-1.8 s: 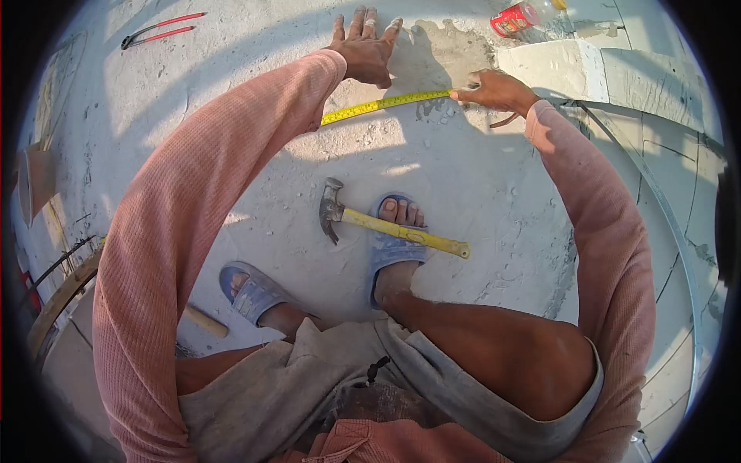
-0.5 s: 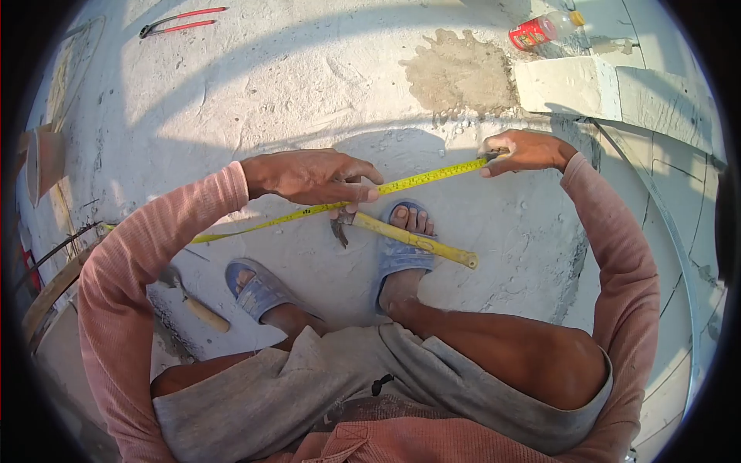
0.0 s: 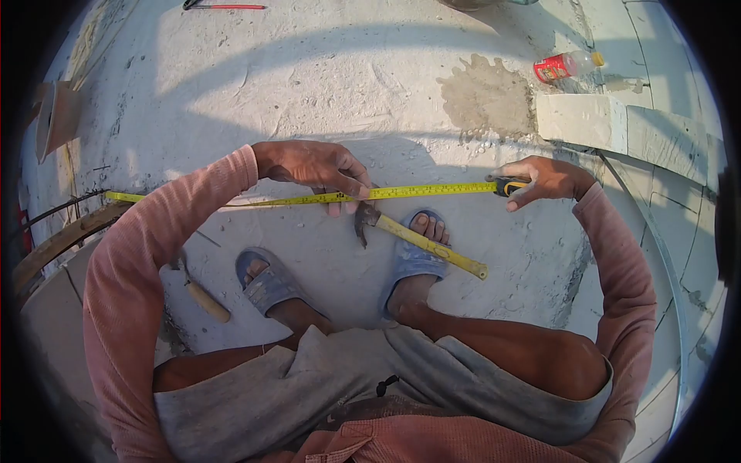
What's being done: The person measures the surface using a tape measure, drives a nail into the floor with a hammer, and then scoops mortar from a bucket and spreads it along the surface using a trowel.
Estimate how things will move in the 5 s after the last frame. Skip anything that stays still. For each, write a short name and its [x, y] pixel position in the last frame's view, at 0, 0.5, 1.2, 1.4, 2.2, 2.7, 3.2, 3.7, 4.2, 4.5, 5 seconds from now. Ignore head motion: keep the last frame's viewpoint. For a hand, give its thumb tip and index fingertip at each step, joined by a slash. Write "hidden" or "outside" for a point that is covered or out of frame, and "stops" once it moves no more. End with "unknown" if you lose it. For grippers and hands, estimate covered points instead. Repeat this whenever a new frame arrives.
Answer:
yellow and black tape measure: [509, 185] [488, 156] [411, 99] [287, 72] [233, 75] stops
metal nail: [208, 238] [208, 238] [208, 238] [207, 239] [318, 97] [438, 85] [440, 91] [440, 95] stops
claw hammer with yellow handle: [413, 237] [413, 237] [413, 237] [413, 237] [414, 238] [482, 213] [566, 199] [536, 137] [486, 130] [479, 130] [488, 131]
left hand: [371, 198]/[362, 205] [303, 198]/[305, 200] [93, 189]/[118, 203] [196, 231]/[192, 247] [340, 110]/[333, 98] [449, 97]/[439, 93] [445, 102]/[439, 95] [438, 104]/[436, 95] [434, 105]/[434, 95] [434, 108]/[431, 98] [434, 107]/[435, 93]
right hand: [507, 213]/[493, 182] [501, 189]/[477, 139] [377, 112]/[392, 79] [257, 111]/[279, 65] [403, 245]/[412, 226] [483, 230]/[481, 237] [558, 199]/[544, 196] [527, 159]/[531, 155] [487, 164]/[492, 151] [484, 169]/[486, 156] [489, 168]/[487, 145]

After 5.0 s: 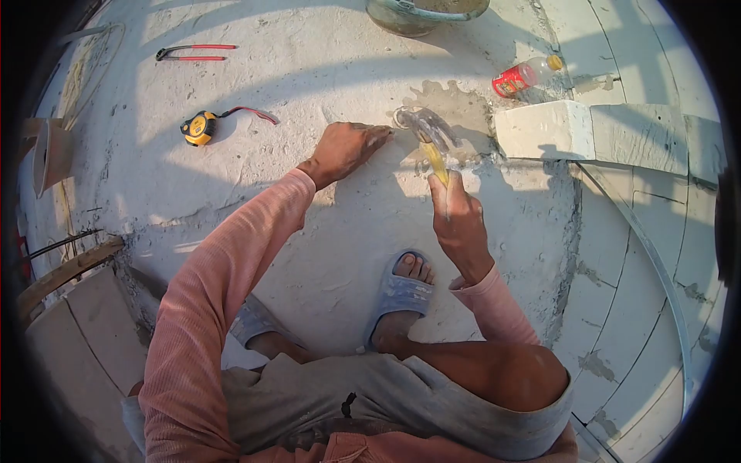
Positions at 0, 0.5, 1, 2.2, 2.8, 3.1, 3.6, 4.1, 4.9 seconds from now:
claw hammer with yellow handle: [437, 160] [493, 254] [494, 270] stops
trowel with wooden handle: [148, 281] [148, 281] [154, 314] [618, 83] [518, 73] [413, 44] [382, 87] [485, 99] [452, 185]
dark green mortar bucket: [424, 13] [424, 13] [424, 13] outside [339, 9] [343, 28] [347, 34] [333, 38] [343, 37]
left hand: [383, 142]/[385, 128] [299, 126]/[288, 123] [154, 284]/[140, 287] outside outside outside outside outside/[266, 6] outside/[268, 1]
right hand: [439, 198]/[434, 175] [489, 258]/[493, 261] [519, 243]/[526, 226] [614, 114]/[584, 104] [533, 136]/[551, 108] [422, 64]/[450, 62] [397, 87]/[406, 120] [525, 112]/[504, 135] [470, 203]/[454, 218]

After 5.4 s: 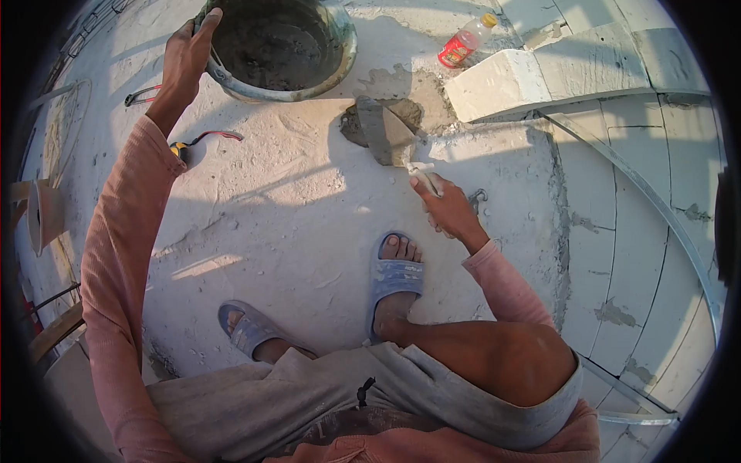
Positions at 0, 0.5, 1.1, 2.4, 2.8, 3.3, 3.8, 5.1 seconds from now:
trowel with wooden handle: [409, 164] [449, 143] [341, 83] [458, 150] [442, 155] [431, 173] [473, 196] [376, 71]
dark green mortar bucket: [278, 44] [279, 52] [298, 59] [298, 53] [295, 49] [300, 45] [300, 42] [320, 62]
left hand: [220, 8]/[210, 34] [222, 15]/[213, 34] outside/[262, 0] outside/[241, 7] [251, 2]/[235, 19] outside/[240, 2] outside/[239, 2] outside
right hand: [414, 181]/[421, 189] [468, 161]/[461, 178] [353, 96]/[390, 96] [467, 168]/[463, 176] [454, 160]/[442, 177] [437, 194]/[435, 200] [477, 221]/[472, 227] [384, 88]/[415, 94]

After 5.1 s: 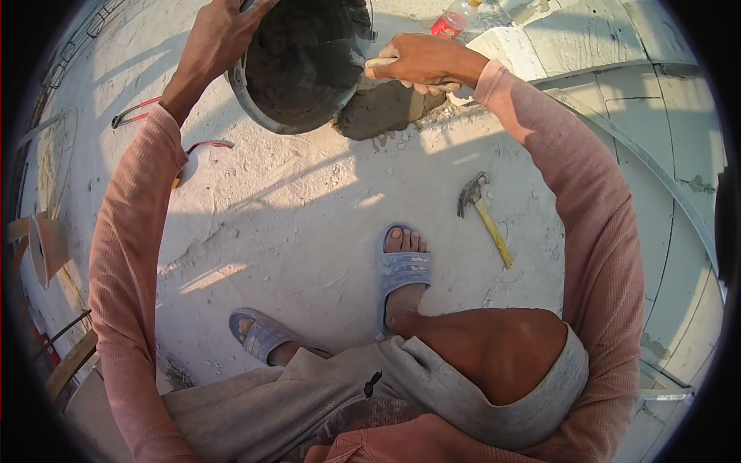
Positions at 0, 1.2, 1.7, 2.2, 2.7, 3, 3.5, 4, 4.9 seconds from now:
trowel with wooden handle: [361, 63] [466, 95] [447, 152] [418, 155] [443, 140] [419, 143] [421, 139] [462, 145] [384, 54]
dark green mortar bucket: [301, 60] [269, 54] [267, 52] [269, 50] [267, 52] [268, 52] [268, 53] [264, 52] [286, 58]
left hand: outside outside outside outside/[204, 9] outside outside outside [201, 7]/[193, 13] outside
right hand: [370, 79]/[405, 82] [491, 115]/[490, 122] [466, 161]/[451, 175] [424, 172]/[428, 183] [457, 157]/[451, 166] [431, 173]/[444, 149] [427, 173]/[441, 152] [484, 174]/[485, 150] [402, 67]/[419, 68]

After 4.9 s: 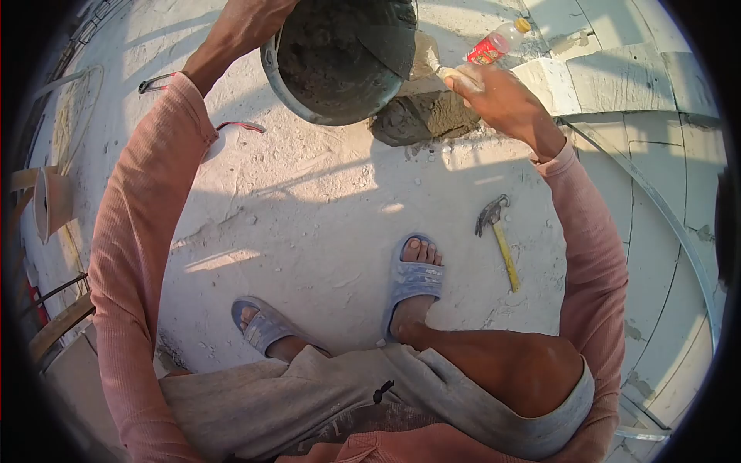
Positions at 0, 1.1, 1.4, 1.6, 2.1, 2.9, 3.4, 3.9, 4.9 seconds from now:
trowel with wooden handle: [435, 66] [443, 139] [481, 172] [499, 166] [457, 159] [453, 160] [492, 149] [501, 118] [493, 166]
dark green mortar bucket: [339, 52] [331, 50] [334, 47] [333, 45] [331, 46] [329, 48] [328, 48] [298, 45] [299, 39]
right hand: [451, 82]/[465, 86] [486, 164]/[461, 165] [520, 185]/[492, 191] [525, 184]/[504, 191] [474, 178]/[461, 188] [471, 179]/[457, 183] [497, 170]/[497, 167] [519, 153]/[517, 134] [494, 190]/[482, 198]

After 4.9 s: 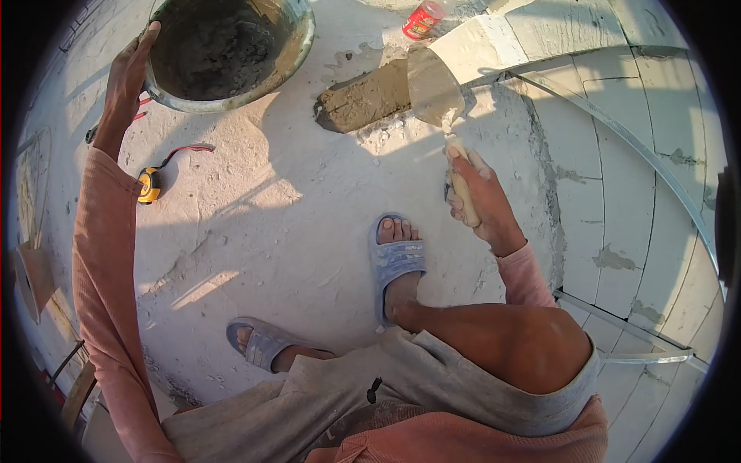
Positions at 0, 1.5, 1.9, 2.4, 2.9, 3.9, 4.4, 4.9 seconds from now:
trowel with wooden handle: [448, 130] [372, 224] [351, 64] [248, 96] [384, 186] [439, 147] [443, 118] [457, 120]
dark green mortar bucket: [229, 49] [227, 61] [219, 82] [235, 63] [252, 62] [255, 61] [237, 60] [240, 59]
left hand: [154, 28]/[150, 31] [162, 15]/[166, 16] [183, 12]/[184, 16] outside/[210, 8] outside outside outside outside
right hand: [454, 154]/[444, 164] [383, 278]/[373, 276] [373, 94]/[396, 78] [260, 107]/[312, 129] [400, 239]/[370, 220] [440, 177]/[422, 160] [445, 151]/[428, 129] [463, 154]/[436, 132]

